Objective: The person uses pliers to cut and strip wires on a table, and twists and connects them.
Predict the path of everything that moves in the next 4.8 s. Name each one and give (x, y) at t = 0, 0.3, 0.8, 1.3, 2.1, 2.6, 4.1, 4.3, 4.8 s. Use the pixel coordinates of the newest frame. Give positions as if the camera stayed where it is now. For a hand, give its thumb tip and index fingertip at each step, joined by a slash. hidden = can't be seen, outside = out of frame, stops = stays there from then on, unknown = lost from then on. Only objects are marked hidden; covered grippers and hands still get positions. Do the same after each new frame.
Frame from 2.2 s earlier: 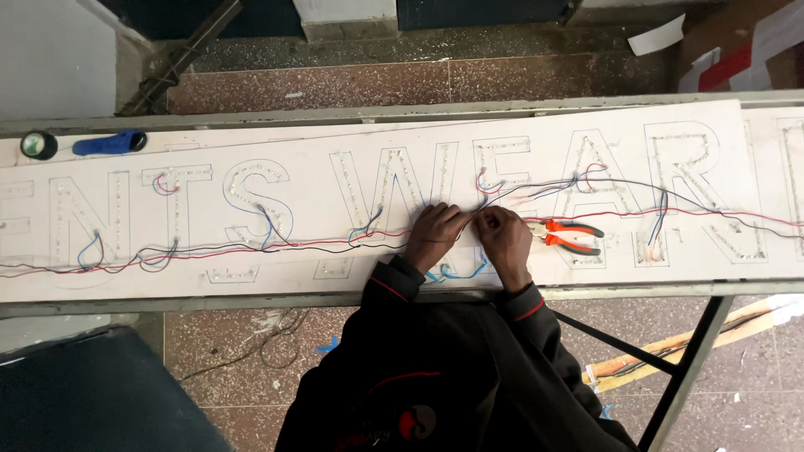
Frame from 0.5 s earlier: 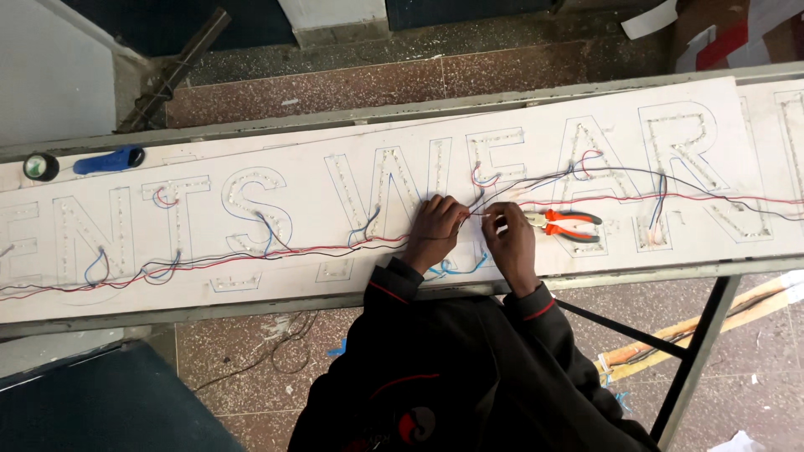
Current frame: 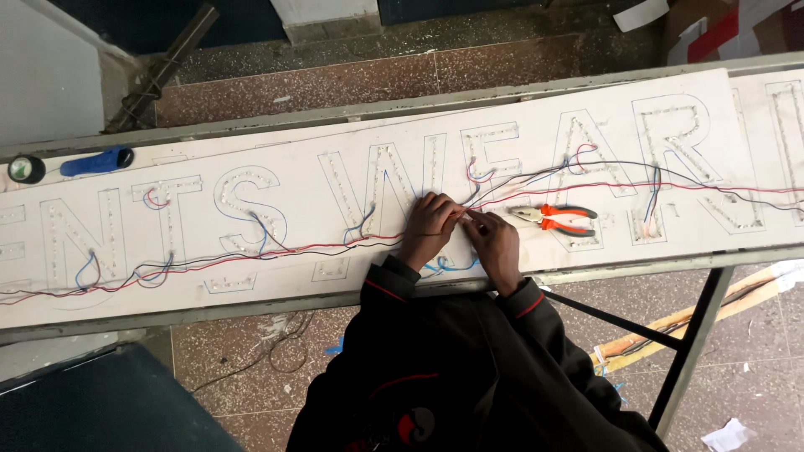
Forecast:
right hand: (461, 221)/(465, 212) (460, 224)/(462, 210) (462, 217)/(460, 212) (467, 222)/(458, 225) (469, 212)/(471, 212) (463, 220)/(472, 215) (473, 212)/(478, 209) (474, 211)/(477, 209) (476, 216)/(486, 198)

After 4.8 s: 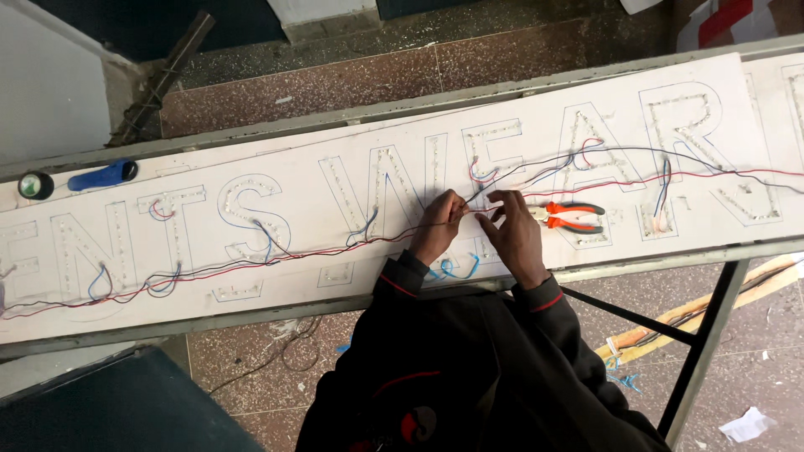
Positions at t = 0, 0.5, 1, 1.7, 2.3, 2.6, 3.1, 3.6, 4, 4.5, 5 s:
left hand: (468, 210)/(453, 217) (465, 208)/(454, 210) (464, 205)/(454, 211) (466, 205)/(450, 208) (469, 206)/(452, 210) (471, 206)/(455, 212) (467, 204)/(447, 208) (463, 204)/(454, 193) (464, 204)/(455, 197) (464, 205)/(450, 200) (462, 204)/(450, 191)
right hand: (479, 217)/(489, 198) (478, 220)/(473, 212) (472, 218)/(472, 213) (478, 222)/(478, 212) (471, 215)/(464, 216) (473, 216)/(466, 218) (484, 218)/(476, 218) (472, 211)/(465, 213) (472, 213)/(468, 215) (491, 212)/(486, 199) (466, 205)/(469, 210)

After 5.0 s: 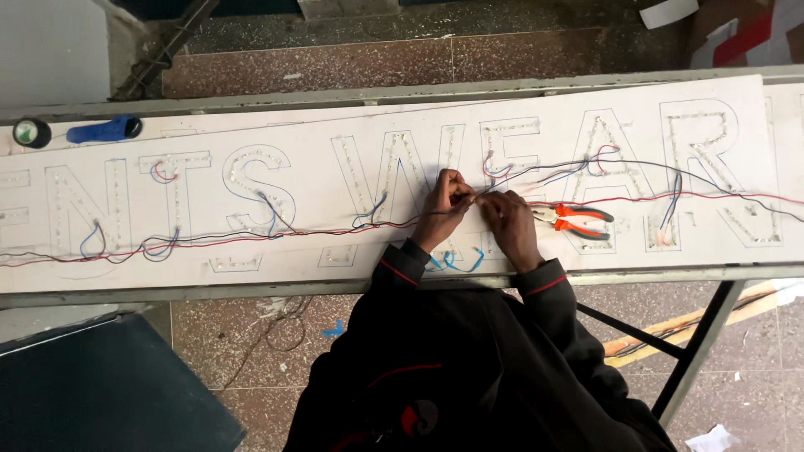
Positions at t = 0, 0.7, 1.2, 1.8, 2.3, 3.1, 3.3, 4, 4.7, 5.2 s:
long red wire: (476, 197) (475, 195) (471, 193) (477, 195) (489, 194) (494, 192) (504, 193) (496, 193) (489, 201) (493, 202)

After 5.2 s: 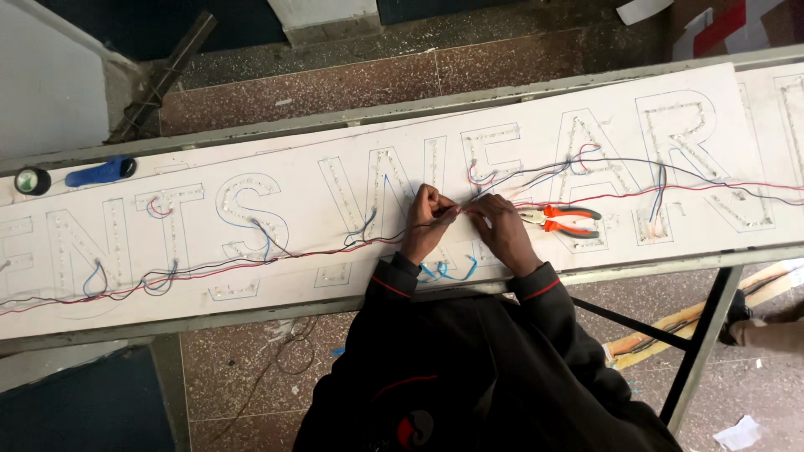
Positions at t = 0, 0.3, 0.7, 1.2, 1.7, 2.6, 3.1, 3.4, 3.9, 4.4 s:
long red wire: (459, 210) (458, 210) (458, 209) (471, 207) (478, 213) (466, 223) stops
long black wire: (482, 190) (482, 190) (482, 190) (482, 190) (482, 190) (461, 207) (443, 188) (440, 188) (457, 189) (456, 199)
left hand: (459, 206)/(438, 200) (459, 205)/(437, 200) (459, 204)/(439, 199) (459, 209)/(443, 204) (468, 235)/(455, 221) (451, 210)/(456, 205) (433, 195)/(436, 192) (434, 190)/(440, 188) (437, 188)/(445, 188) (447, 196)/(452, 199)
right hand: (469, 214)/(465, 210) (461, 219)/(467, 215) (461, 213)/(463, 212) (474, 199)/(474, 203) (539, 212)/(540, 202) (484, 213)/(478, 219) (457, 216)/(456, 207) (443, 217)/(441, 204) (463, 206)/(463, 205) (460, 201)/(463, 202)

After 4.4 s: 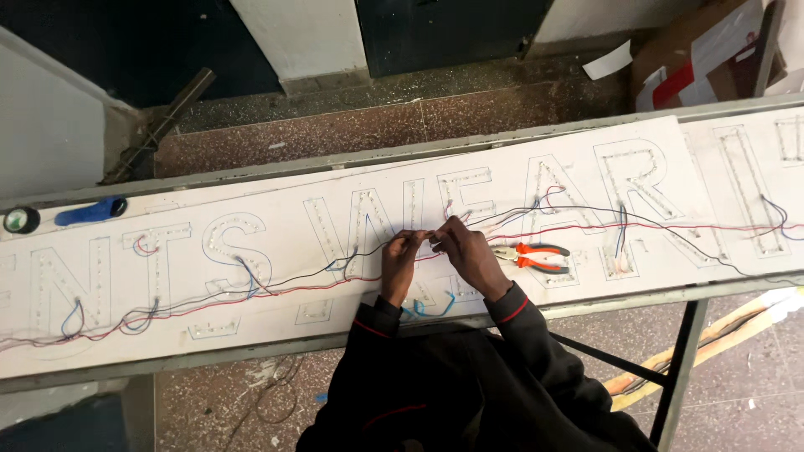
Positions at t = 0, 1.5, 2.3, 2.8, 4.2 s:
right hand: (435, 235)/(437, 236) (435, 235)/(437, 235) (453, 227)/(458, 215) (430, 249)/(432, 248) (432, 253)/(435, 236)

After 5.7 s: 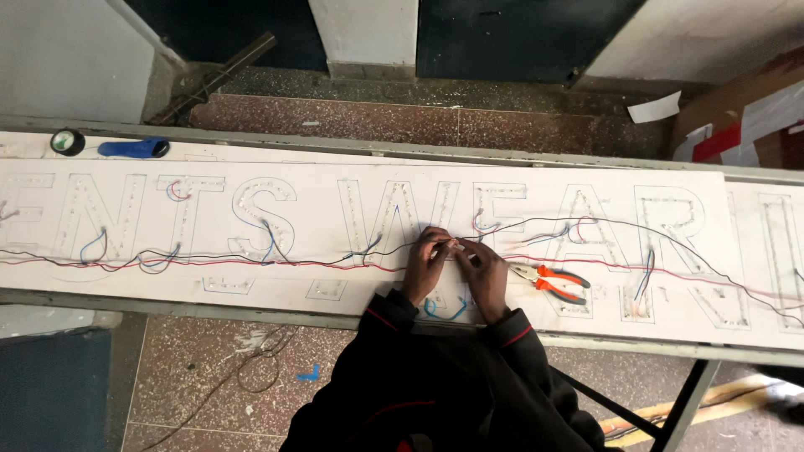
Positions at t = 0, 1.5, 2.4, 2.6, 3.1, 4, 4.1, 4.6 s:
right hand: (454, 249)/(456, 241) (454, 254)/(457, 234) (462, 235)/(463, 238) (462, 234)/(463, 235) (474, 250)/(469, 245) (462, 244)/(465, 244) (462, 239)/(464, 241) (467, 233)/(465, 233)

